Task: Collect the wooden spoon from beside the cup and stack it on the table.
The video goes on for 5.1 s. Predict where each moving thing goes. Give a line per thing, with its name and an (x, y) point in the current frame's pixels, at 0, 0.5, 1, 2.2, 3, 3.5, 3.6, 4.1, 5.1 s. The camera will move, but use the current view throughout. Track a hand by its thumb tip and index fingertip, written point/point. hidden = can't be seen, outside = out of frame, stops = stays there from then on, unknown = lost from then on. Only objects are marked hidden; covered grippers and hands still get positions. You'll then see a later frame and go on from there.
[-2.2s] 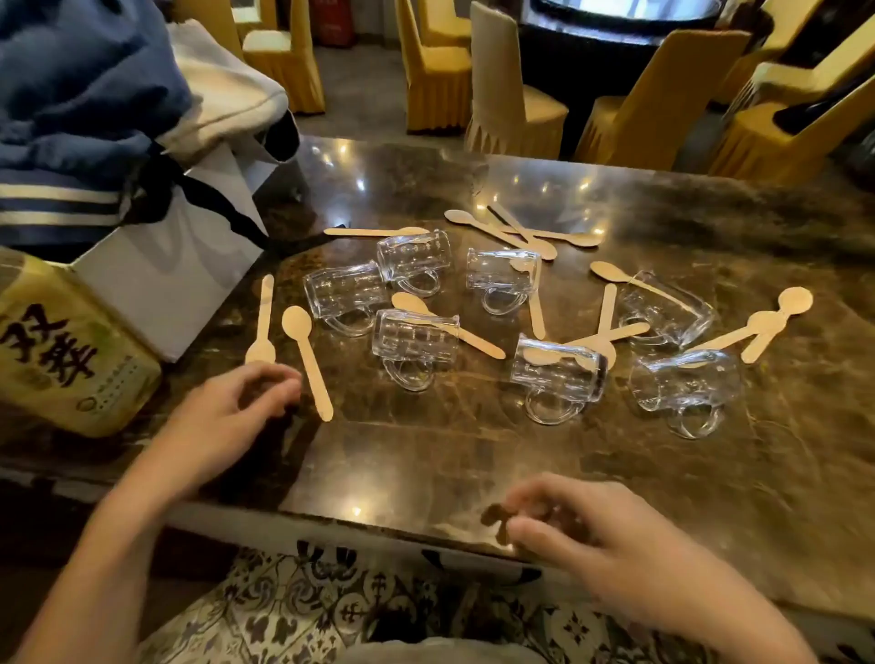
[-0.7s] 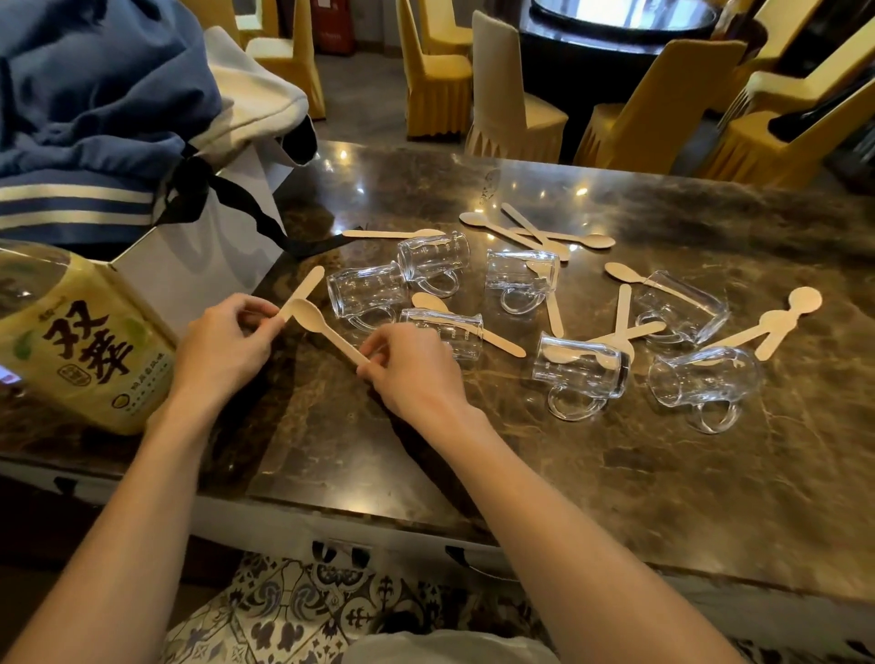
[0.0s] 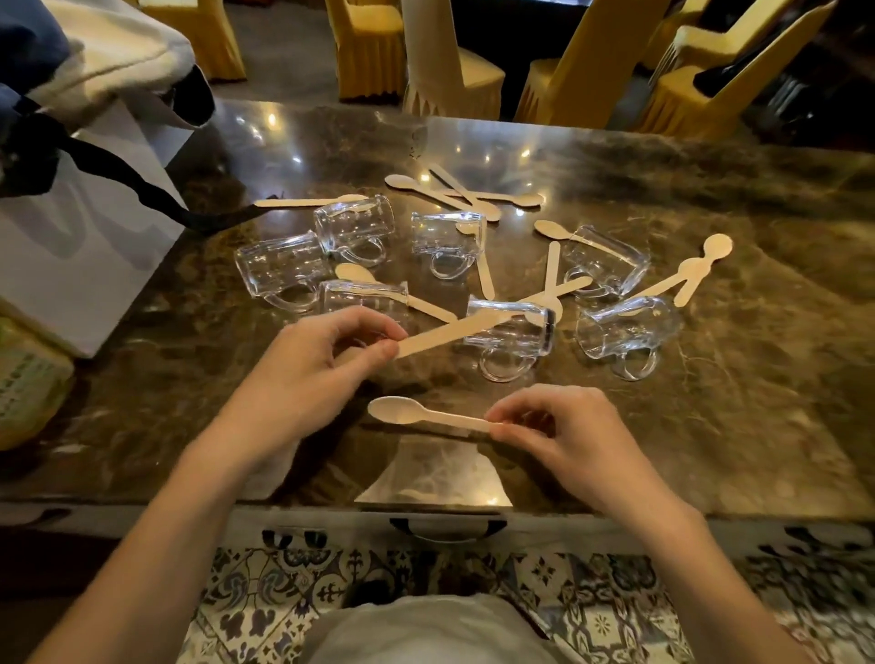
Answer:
wooden spoon: (427, 341) (488, 418) (501, 421) (516, 405) stops
wooden spoon: (444, 418) (475, 453) stops
wooden spoon: (396, 293) (396, 293) (396, 293) (396, 293) (406, 295) (433, 228) (465, 239) (495, 359) (494, 426)
wooden spoon: (550, 283) (550, 283) (550, 283) (550, 283) (543, 265) (527, 292) (514, 341) (474, 415) (474, 404)
left hand: (394, 346)/(411, 338) (474, 407)/(487, 407) (479, 413)/(489, 404) (394, 280)/(424, 280) (391, 287)/(402, 286) (422, 233)/(435, 222) (445, 244)/(462, 230) (478, 362)/(490, 354) (498, 339)/(504, 335)
right hand: (489, 430)/(481, 418) (506, 459)/(504, 448) (505, 454)/(511, 443) (572, 274)/(535, 269) (552, 252)/(542, 244) (539, 307)/(527, 291) (525, 352)/(511, 334) (493, 439)/(484, 417) (552, 325)/(546, 314)

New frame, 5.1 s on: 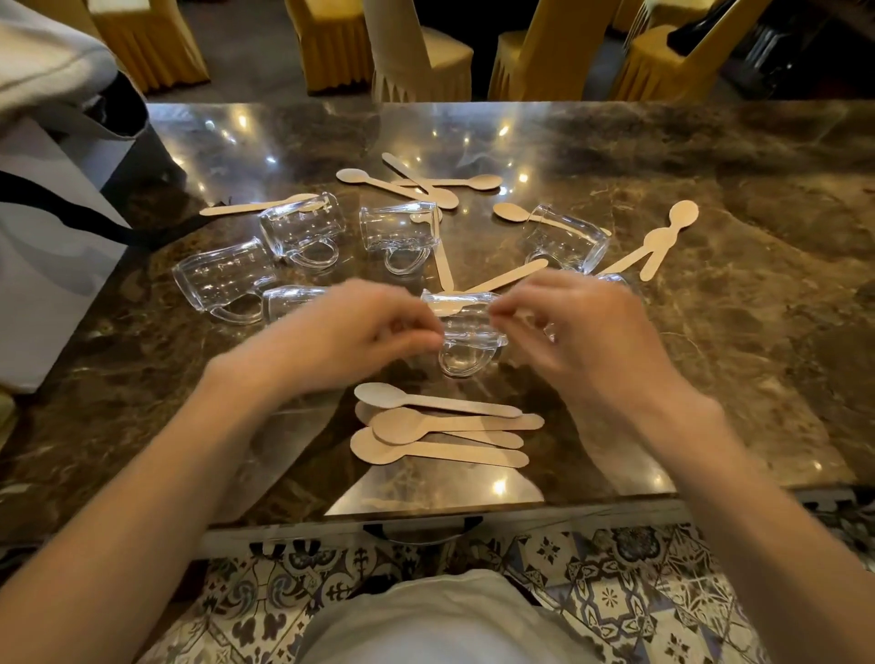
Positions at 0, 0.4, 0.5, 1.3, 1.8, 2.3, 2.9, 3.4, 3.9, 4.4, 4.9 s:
wooden spoon: (439, 251) (439, 251) (439, 251) (459, 258) (499, 183) (473, 307) (435, 428) (429, 416) (442, 428) stops
wooden spoon: (485, 286) (485, 286) (484, 285) (500, 244) (485, 285) (441, 401) hidden hidden (432, 401) stops
wooden spoon: (260, 207) (260, 207) (260, 207) (260, 207) (260, 207) (260, 207) (260, 207) (260, 207) (260, 207) (260, 207) (258, 182)
left hand: (440, 336)/(451, 330) (442, 263)/(476, 246) (444, 268)/(476, 258) (469, 238)/(488, 243) (509, 181)/(533, 158) (499, 309)/(517, 294) (480, 392)/(489, 391) (475, 379)/(485, 375) (309, 202)/(323, 189) (282, 197)/(291, 187) (275, 198)/(278, 194)
right hand: (497, 316)/(491, 305) (507, 280)/(489, 265) (505, 285)/(485, 274) (518, 241)/(503, 233) (494, 298)/(486, 282) (447, 406)/(437, 399) (444, 449)/(441, 441) (442, 444)/(444, 431) (428, 285)/(438, 266) (424, 180)/(430, 177) (431, 198)/(446, 189)

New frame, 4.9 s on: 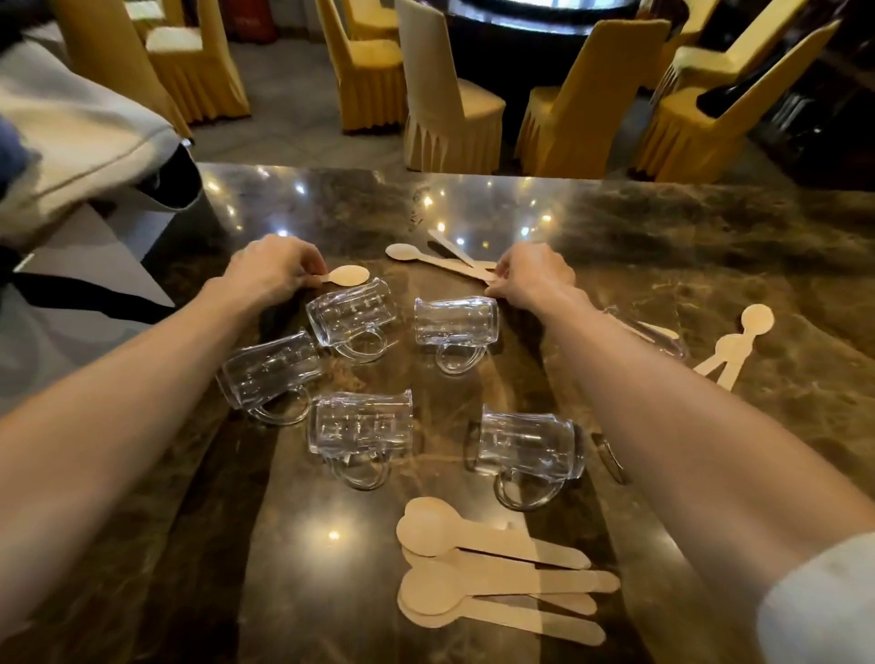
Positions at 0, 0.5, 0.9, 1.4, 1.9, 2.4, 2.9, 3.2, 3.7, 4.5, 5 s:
wooden spoon: (314, 279) (316, 265) (354, 243) (442, 443) (480, 548) (489, 554) hidden hidden hidden hidden hidden
wooden spoon: (468, 259) (503, 248) (488, 251) (484, 490) (496, 556) (475, 546) stops
wooden spoon: (436, 260) (436, 260) (436, 260) (436, 260) (436, 260) (436, 260) (436, 260) (436, 260) (448, 266) (468, 215) (544, 372)
wooden spoon: (636, 324) (636, 324) (636, 324) (636, 324) (636, 324) (636, 324) (636, 324) (636, 324) (599, 307) (548, 292) (478, 517)
left hand: (322, 278)/(326, 273) (324, 270)/(328, 259) (358, 240)/(370, 218) (444, 434)/(458, 414) (491, 540)/(499, 532) (505, 539)/(515, 524) (456, 290)/(466, 273) (445, 262)/(453, 242) (432, 262)/(440, 244) (449, 224)/(454, 210) (508, 395)/(518, 365)
right hand: (484, 285)/(499, 275) (524, 256)/(531, 243) (511, 283)/(517, 249) (541, 538)/(522, 473) (546, 606)/(559, 567) (569, 601)/(580, 556) (594, 348)/(603, 324) (573, 304)/(585, 281) (561, 309)/(570, 288) (503, 314)/(505, 276) (431, 521)/(432, 479)

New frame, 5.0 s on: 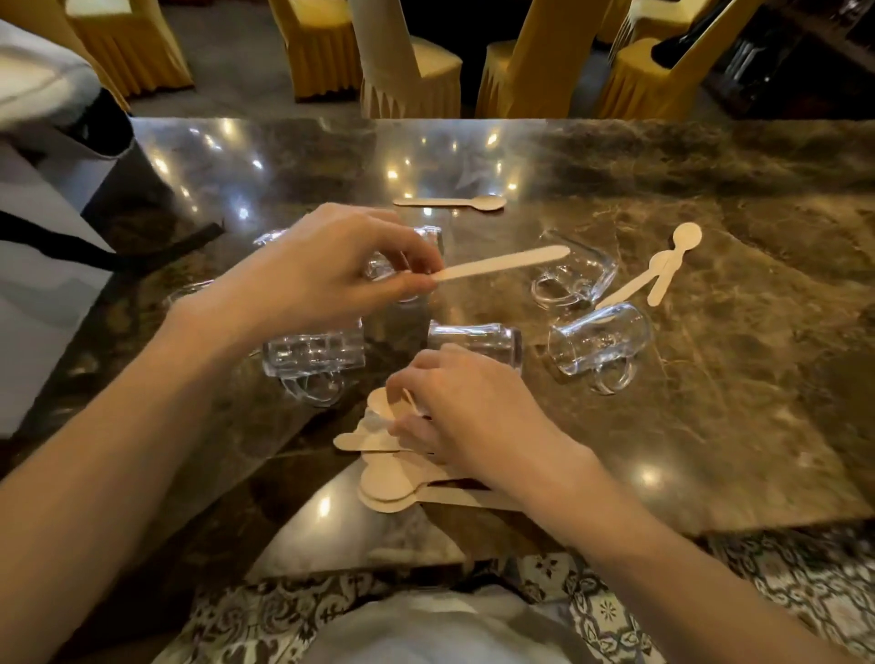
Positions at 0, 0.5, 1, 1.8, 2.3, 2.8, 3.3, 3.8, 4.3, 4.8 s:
wooden spoon: (472, 268) (487, 380) (444, 417) (456, 414) (456, 414) (456, 414) (456, 414) (456, 414) (456, 414) hidden
wooden spoon: (421, 407) (452, 428) (451, 426) (450, 421) (450, 421) (450, 421) (450, 421) (450, 421) hidden hidden
wooden spoon: (451, 203) (451, 203) (451, 203) (451, 203) (458, 202) (459, 199) (472, 168) (486, 215) (455, 344) (440, 418)
wooden spoon: (675, 261) (675, 261) (675, 261) (675, 261) (670, 268) (668, 270) (682, 219) (580, 232) (468, 370) (433, 435)
left hand: (436, 286)/(449, 265) (463, 383)/(476, 370) (458, 418)/(466, 401) (450, 188)/(449, 181) (451, 198)/(450, 184) (452, 199)/(453, 192) (463, 176)/(467, 172) (474, 214)/(483, 216) (442, 353)/(454, 347) (433, 420)/(442, 417)
right hand: (379, 418)/(381, 386) (399, 483)/(394, 447) (443, 423)/(429, 394) (665, 260)/(674, 263) (677, 227)/(696, 239) (690, 223)/(695, 227) (714, 151)/(714, 157) (643, 169)/(641, 150) (532, 346)/(534, 334) (502, 415)/(518, 408)

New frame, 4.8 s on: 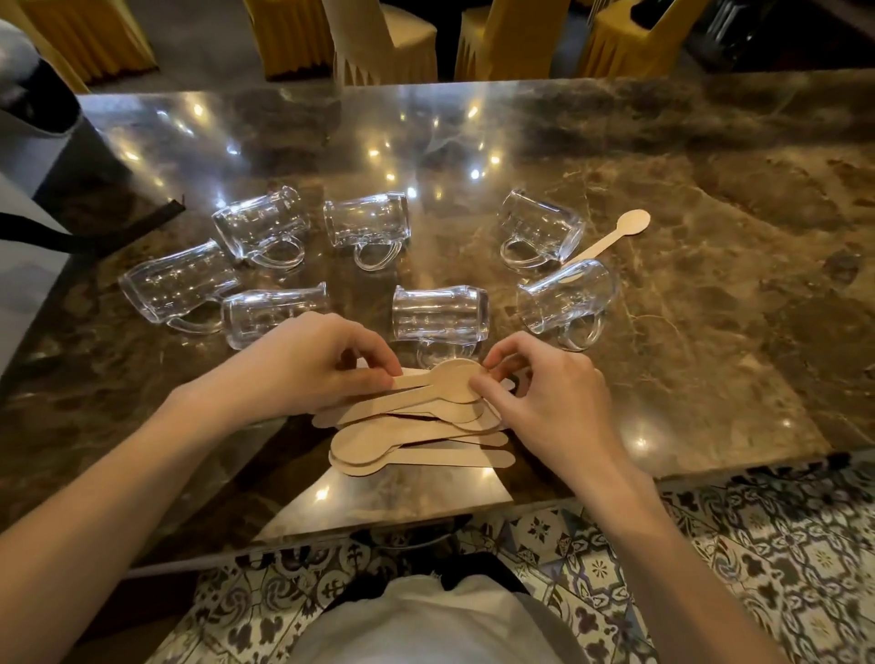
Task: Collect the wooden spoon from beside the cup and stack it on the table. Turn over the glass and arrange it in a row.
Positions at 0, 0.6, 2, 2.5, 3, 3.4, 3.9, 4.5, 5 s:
wooden spoon: (606, 241) (592, 253) (621, 245) (648, 329) (644, 271) (508, 243) (391, 399) (405, 406) (405, 406)
left hand: (398, 380)/(408, 377) (336, 394)/(329, 356) (371, 474)/(328, 380) (370, 472)/(327, 381) (366, 476)/(326, 381) (366, 477)/(324, 380) (365, 479)/(325, 380) (245, 357)/(223, 306) (247, 362)/(240, 279)
right hand: (468, 373)/(484, 364) (593, 237)/(596, 241) (591, 210)/(573, 206) (619, 343)/(641, 324) (644, 293)/(658, 284) (514, 273)/(508, 248) (396, 401)/(386, 389) (437, 346)/(432, 302) (450, 351)/(448, 282)

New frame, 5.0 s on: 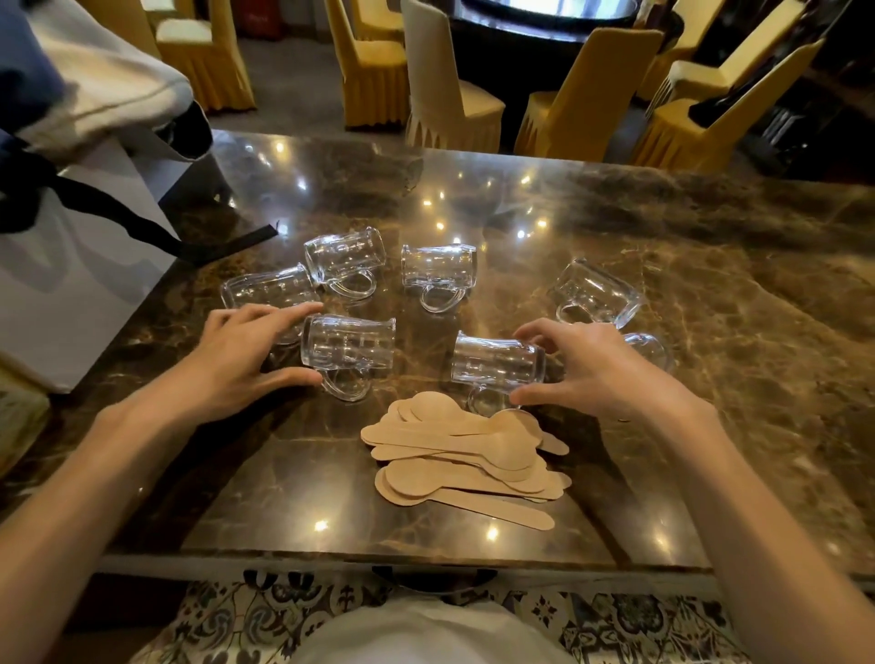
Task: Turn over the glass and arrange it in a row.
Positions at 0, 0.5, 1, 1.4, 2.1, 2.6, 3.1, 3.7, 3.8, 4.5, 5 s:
small clear glass mug: (347, 344) (358, 339) (399, 312) (467, 164) (476, 201) (485, 208) (483, 200) stops
small clear glass mug: (498, 363) (498, 363) (512, 315) (560, 191) (533, 205) (527, 211) (527, 208) (527, 208) (527, 208) (527, 208) hidden
small clear glass mug: (344, 255) (344, 255) (344, 255) (344, 255) (344, 255) (344, 255) (344, 255) (344, 255) (344, 255) (346, 253) (384, 239)
small clear glass mug: (439, 267) (439, 267) (439, 267) (439, 267) (439, 267) (439, 267) (439, 267) (439, 267) (439, 267) (441, 264) (473, 220)
left hand: (319, 376)/(323, 301) (334, 365)/(343, 300) (394, 322)/(411, 261) (483, 156)/(484, 98) (490, 199)/(479, 175) (499, 203)/(494, 177) (495, 199)/(482, 159) (383, 243)/(373, 216) (371, 254)/(360, 223) (348, 272)/(334, 227) (394, 241)/(387, 197)
right hand: (504, 398)/(509, 333) (503, 397)/(506, 329) (516, 340)/(517, 275) (540, 198)/(556, 135) (515, 212)/(533, 170) (510, 221)/(528, 179) (512, 227)/(543, 173) (477, 260)/(486, 225) (451, 274)/(456, 233) (442, 288)/(455, 237) (467, 238)/(493, 179)

